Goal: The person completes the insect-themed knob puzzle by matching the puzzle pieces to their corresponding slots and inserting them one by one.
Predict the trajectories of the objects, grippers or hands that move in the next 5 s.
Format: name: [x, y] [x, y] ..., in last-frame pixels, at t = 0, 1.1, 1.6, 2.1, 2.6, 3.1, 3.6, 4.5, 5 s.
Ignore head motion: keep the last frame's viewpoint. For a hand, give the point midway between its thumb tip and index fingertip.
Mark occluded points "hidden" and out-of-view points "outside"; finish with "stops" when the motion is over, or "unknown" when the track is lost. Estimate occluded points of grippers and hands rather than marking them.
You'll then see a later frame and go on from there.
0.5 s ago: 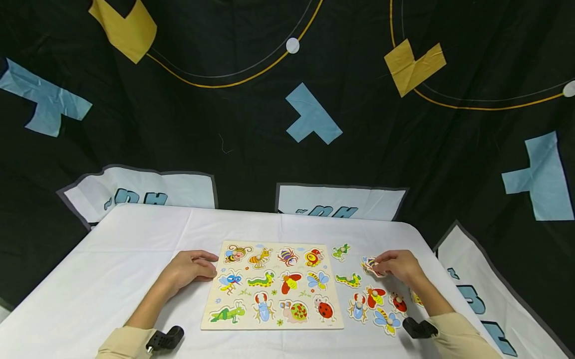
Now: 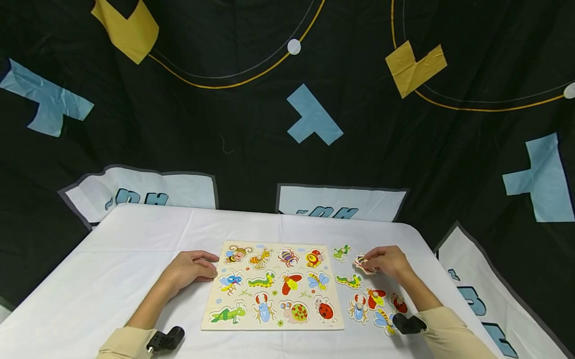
spider puzzle piece: [364, 264] [335, 258] [322, 258] [311, 257] [301, 257] [291, 258] stops
right hand: [357, 260] [328, 255] [315, 254] [304, 253] [294, 253] [286, 254] [283, 255] stops

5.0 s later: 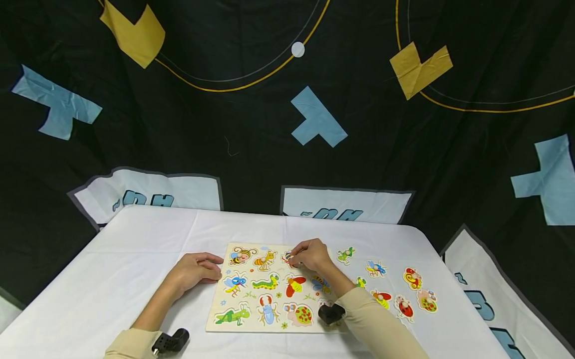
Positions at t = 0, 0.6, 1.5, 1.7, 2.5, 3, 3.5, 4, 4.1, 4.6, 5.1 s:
right hand: [284, 257] [285, 257] [312, 250] [319, 249] [348, 247] [365, 247] [386, 251] [398, 258] [400, 261] [403, 268] [402, 272]

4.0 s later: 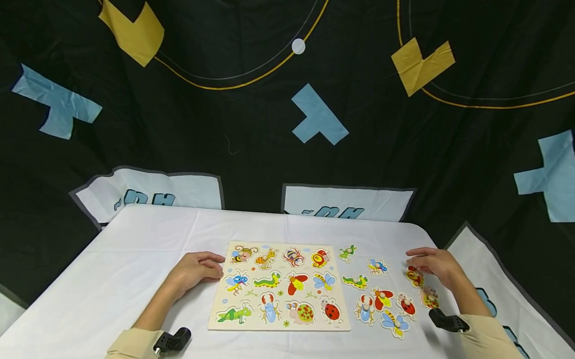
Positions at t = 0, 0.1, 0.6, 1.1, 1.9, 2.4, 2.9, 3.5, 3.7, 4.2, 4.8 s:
red and yellow bug puzzle piece: [414, 276] [414, 276] [414, 276] [415, 276] [415, 276] [414, 276] [412, 275] [404, 269] [400, 267] [389, 262] [374, 261]
right hand: [399, 256] [402, 259] [405, 266] [404, 270] [405, 272] [404, 272] [402, 271] [396, 265] [392, 263] [380, 258] [367, 256]

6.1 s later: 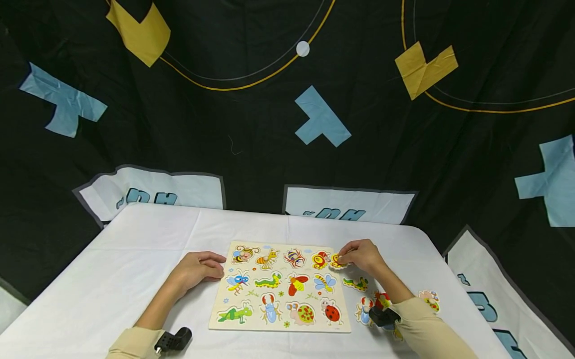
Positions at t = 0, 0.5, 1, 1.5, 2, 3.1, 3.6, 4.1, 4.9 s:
red and yellow bug puzzle piece: [339, 261] [328, 260] [322, 261] stops
right hand: [332, 257] [323, 257] [318, 257] [315, 257] [314, 257] [314, 256] [326, 251] [337, 249] [359, 252]

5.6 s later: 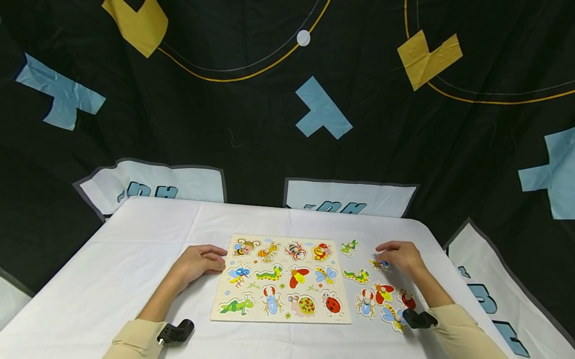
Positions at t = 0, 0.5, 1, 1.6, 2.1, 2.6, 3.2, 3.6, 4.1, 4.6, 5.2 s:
blue mosquito puzzle piece: [379, 262] [379, 262] [379, 261] [379, 262] [378, 261] [373, 258] [362, 255] [352, 252] [340, 252] [329, 252] [312, 253]
right hand: [369, 252] [370, 255] [370, 259] [370, 260] [370, 258] [367, 254] [354, 251] [345, 249] [334, 249] [323, 249] [305, 249]

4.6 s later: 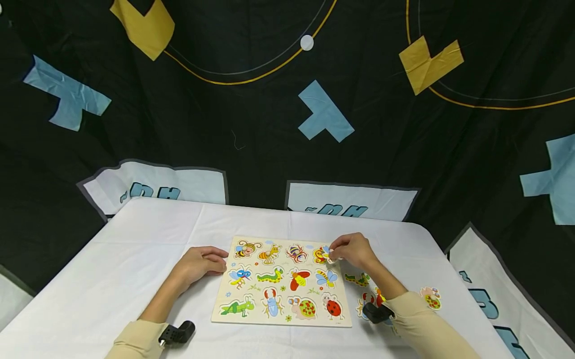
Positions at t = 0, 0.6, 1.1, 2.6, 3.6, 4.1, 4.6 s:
blue mosquito puzzle piece: [330, 254] [313, 255] [299, 256] [255, 269] [240, 277] stops
right hand: [324, 251] [306, 252] [293, 254] [249, 267] [236, 275] [234, 276] [232, 277]

